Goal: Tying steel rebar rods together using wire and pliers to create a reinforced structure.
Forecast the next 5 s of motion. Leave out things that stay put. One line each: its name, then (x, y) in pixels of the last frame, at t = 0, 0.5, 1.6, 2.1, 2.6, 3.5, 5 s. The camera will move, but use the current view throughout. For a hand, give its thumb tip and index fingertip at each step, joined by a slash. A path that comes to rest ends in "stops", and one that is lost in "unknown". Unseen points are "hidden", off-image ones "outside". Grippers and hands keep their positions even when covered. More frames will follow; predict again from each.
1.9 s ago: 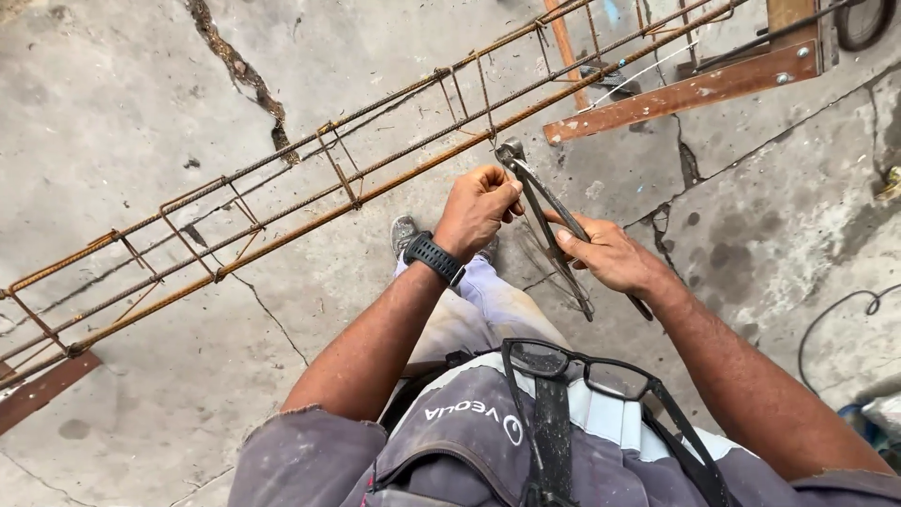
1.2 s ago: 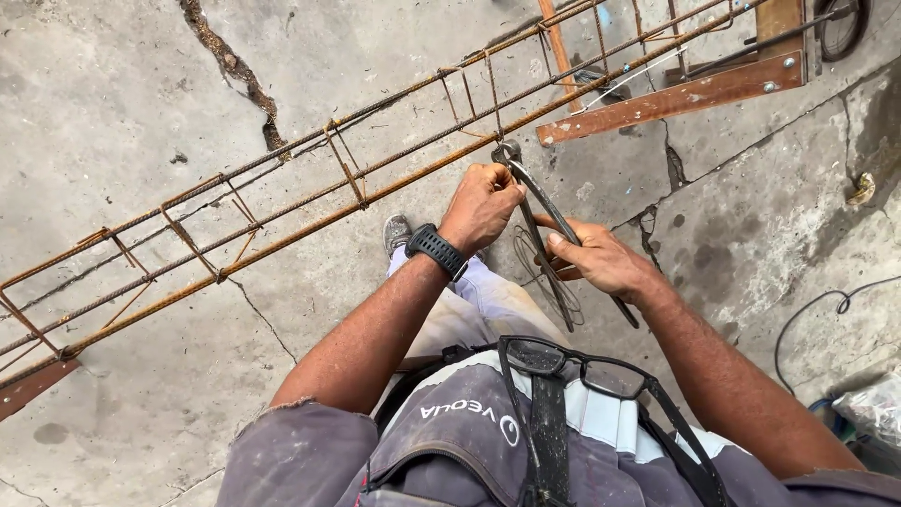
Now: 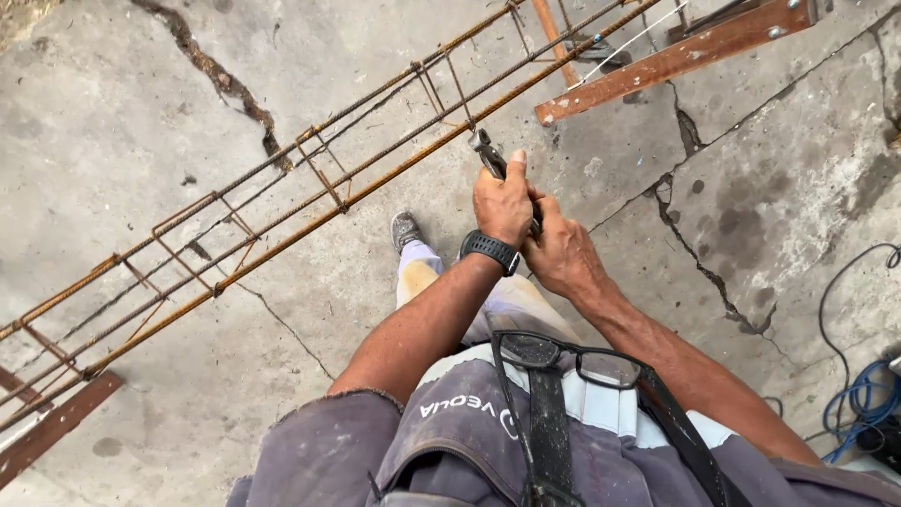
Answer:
long steel pincer pliers: (510, 186) (517, 190) (528, 192) (527, 196) (525, 194) (536, 193) (521, 202)
looped bundle of tie wire: (524, 223) (531, 218) (551, 218) (546, 218) (550, 222) (555, 221) (519, 205)
left hand: (518, 152)/(518, 177) (524, 131)/(527, 169) (540, 135)/(538, 176) (527, 136)/(535, 165) (543, 149)/(545, 170) (543, 136)/(541, 172) (521, 145)/(493, 156)
right hand: (527, 234)/(532, 211) (529, 250)/(560, 241) (552, 262)/(576, 250) (580, 229)/(570, 235) (581, 228)/(571, 238) (560, 260)/(559, 265) (539, 259)/(549, 259)

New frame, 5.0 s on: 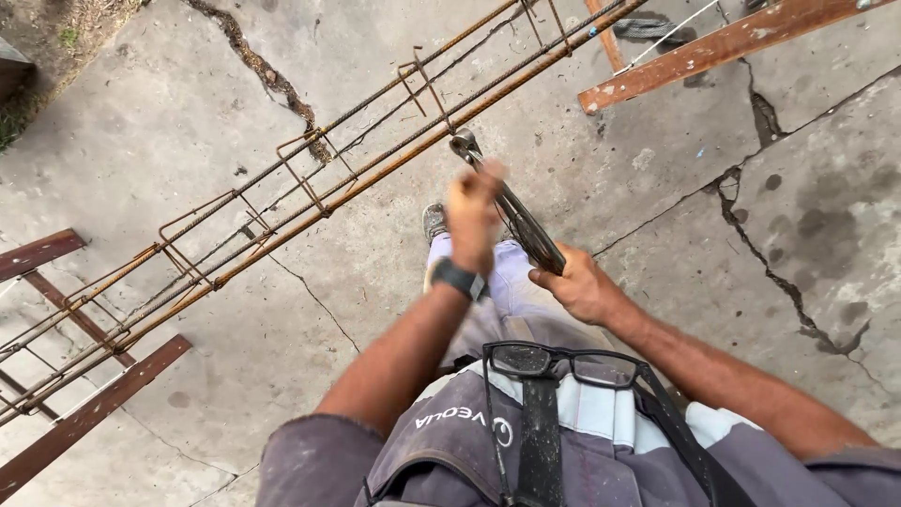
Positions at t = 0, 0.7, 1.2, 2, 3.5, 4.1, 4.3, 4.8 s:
long steel pincer pliers: (515, 211) (502, 192) (497, 197) (498, 196) (900, 225) (606, 99) (617, 90) (618, 89)
looped bundle of tie wire: (500, 218) hidden hidden (525, 224) (514, 212) (553, 231) (593, 219) (595, 155)
left hand: (494, 159)/(481, 166) (542, 179)/(533, 203) (541, 181)/(533, 210) (552, 185)/(520, 195) (518, 207)/(517, 243) (553, 182)/(569, 190) (593, 184)/(604, 177) (604, 163)/(610, 141)
right hand: (531, 271)/(542, 271) (535, 252)/(546, 260) (521, 281)/(540, 270) (537, 278)/(541, 280) (817, 209)/(778, 224) (613, 120)/(618, 132) (624, 119)/(633, 129) (635, 110)/(644, 121)

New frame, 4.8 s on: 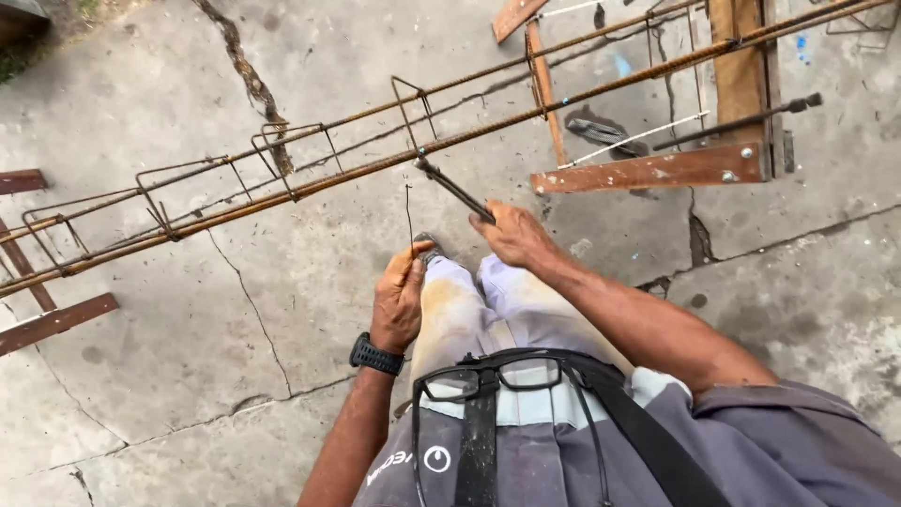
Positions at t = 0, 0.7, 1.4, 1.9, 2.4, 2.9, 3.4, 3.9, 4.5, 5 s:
long steel pincer pliers: (467, 200) (469, 199) (593, 181) (513, 188) (507, 154) (559, 124) (566, 76) (557, 110) (535, 151) (534, 151)
looped bundle of tie wire: (412, 253) (376, 190) (415, 254) (426, 232) (441, 289) (458, 278) (483, 258) (465, 256) (401, 259) (435, 176)
left hand: (417, 262)/(431, 244) (387, 202)/(401, 190) (415, 208)/(427, 206) (428, 227)/(441, 226) (454, 245)/(449, 240) (455, 276)/(452, 270) (442, 311)/(466, 328) (442, 286)/(438, 303) (389, 265)/(398, 256) (439, 181)/(439, 154)
right hand: (473, 222)/(490, 232) (474, 224)/(493, 235) (578, 185)/(585, 203) (488, 206)/(497, 210) (470, 166)/(482, 174) (515, 132)/(524, 148) (530, 74)/(541, 92) (508, 114)/(520, 146) (510, 146)/(510, 166) (512, 139)/(506, 156)

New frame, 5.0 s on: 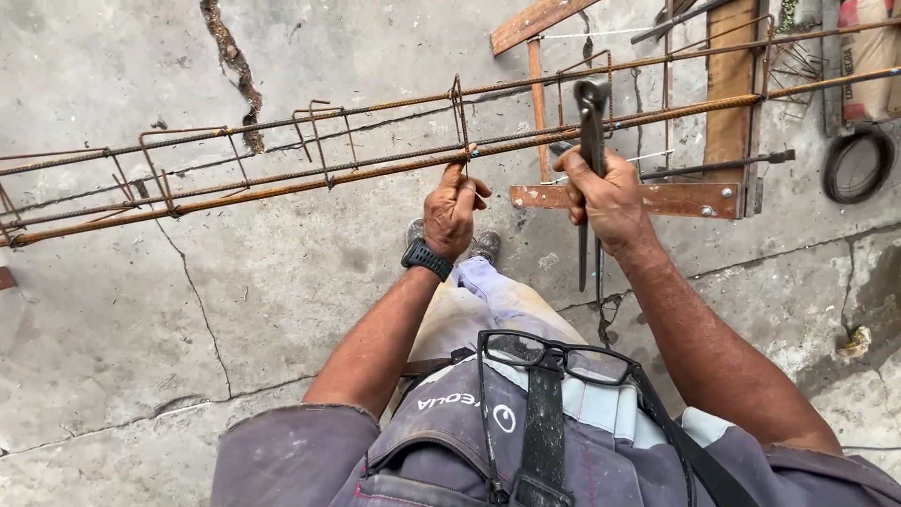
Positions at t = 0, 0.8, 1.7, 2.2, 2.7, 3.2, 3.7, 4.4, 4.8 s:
long steel pincer pliers: (591, 166) (521, 114) (506, 175) (501, 167) (543, 155) (516, 145) (518, 145) (495, 203) (550, 242)
looped bundle of tie wire: (465, 176) (468, 155) (400, 233) (388, 234) (396, 246) (394, 244) (414, 292) (477, 128) (535, 91)
left hand: (469, 181)/(471, 155) (474, 157)/(471, 139) (475, 165)/(473, 161) (484, 166)/(466, 178) (485, 156)/(471, 175) (478, 156)/(471, 172) (465, 200)/(468, 171) (503, 93)/(503, 124) (519, 105)/(521, 121)
right hand: (572, 152)/(560, 167) (497, 102)/(481, 104) (488, 179)/(489, 178) (496, 165)/(502, 167) (511, 137)/(509, 132) (483, 132)/(492, 130) (487, 124)/(477, 117) (472, 201)/(468, 148) (496, 249)/(504, 228)

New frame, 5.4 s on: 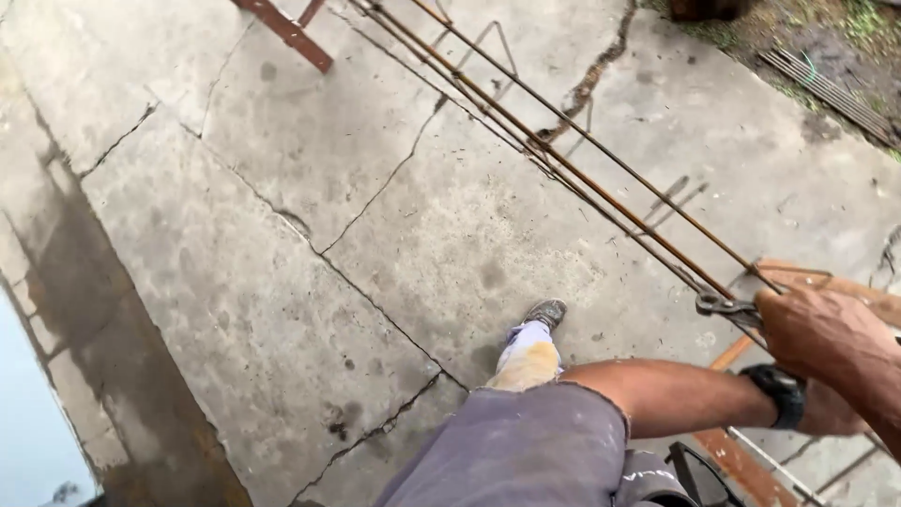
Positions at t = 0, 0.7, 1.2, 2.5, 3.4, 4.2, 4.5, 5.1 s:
long steel pincer pliers: (767, 315) (827, 348) (800, 372) outside outside outside outside outside
looped bundle of tie wire: hidden hidden outside (895, 265) outside outside outside hidden
left hand: (823, 353)/(817, 336) (838, 394)/(813, 385) (868, 276)/(872, 288) (900, 284)/(886, 334) outside/(868, 358) outside outside outside
right hand: (764, 308)/(781, 323) (798, 335)/(797, 331) (785, 319)/(787, 323) outside outside outside outside outside

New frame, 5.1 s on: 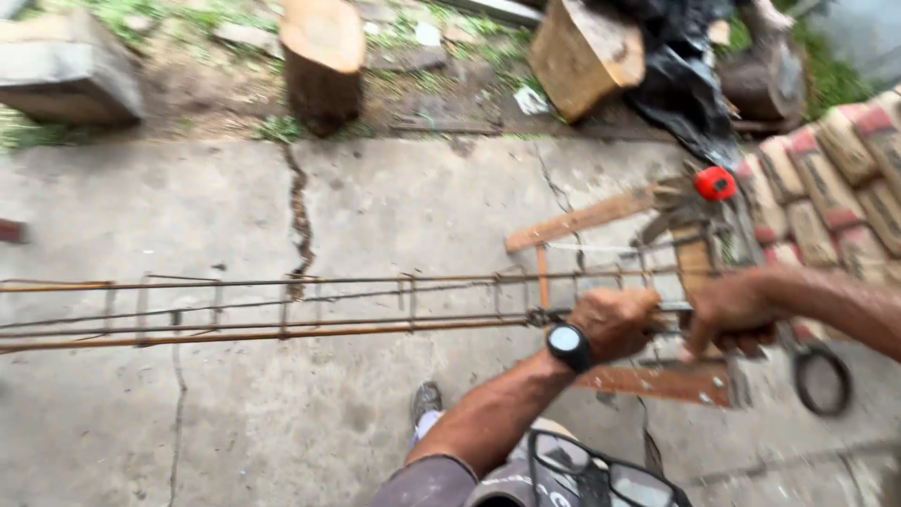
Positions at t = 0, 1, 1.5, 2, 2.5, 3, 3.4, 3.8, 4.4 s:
long steel pincer pliers: (641, 315) (616, 297) (643, 318) (654, 320) (627, 321) (648, 307) (638, 317) (646, 282) (635, 322)
looped bundle of tie wire: hidden hidden hidden hidden hidden hidden (543, 328) (563, 309) (592, 282)
left hand: (650, 308)/(643, 314) (683, 299)/(667, 286) (686, 355)/(675, 338) (674, 355)/(642, 327) (670, 317)/(660, 304) (673, 345)/(650, 334) (666, 318)/(655, 305) (647, 326)/(643, 306) (663, 332)/(649, 319)
right hand: (684, 358)/(709, 336) (687, 275)/(695, 282) (678, 352)/(692, 349) (703, 285)/(698, 296) (712, 317)/(698, 323) (691, 314)/(696, 320) (703, 323)/(698, 329) (671, 280)/(688, 281) (695, 314)/(696, 328)

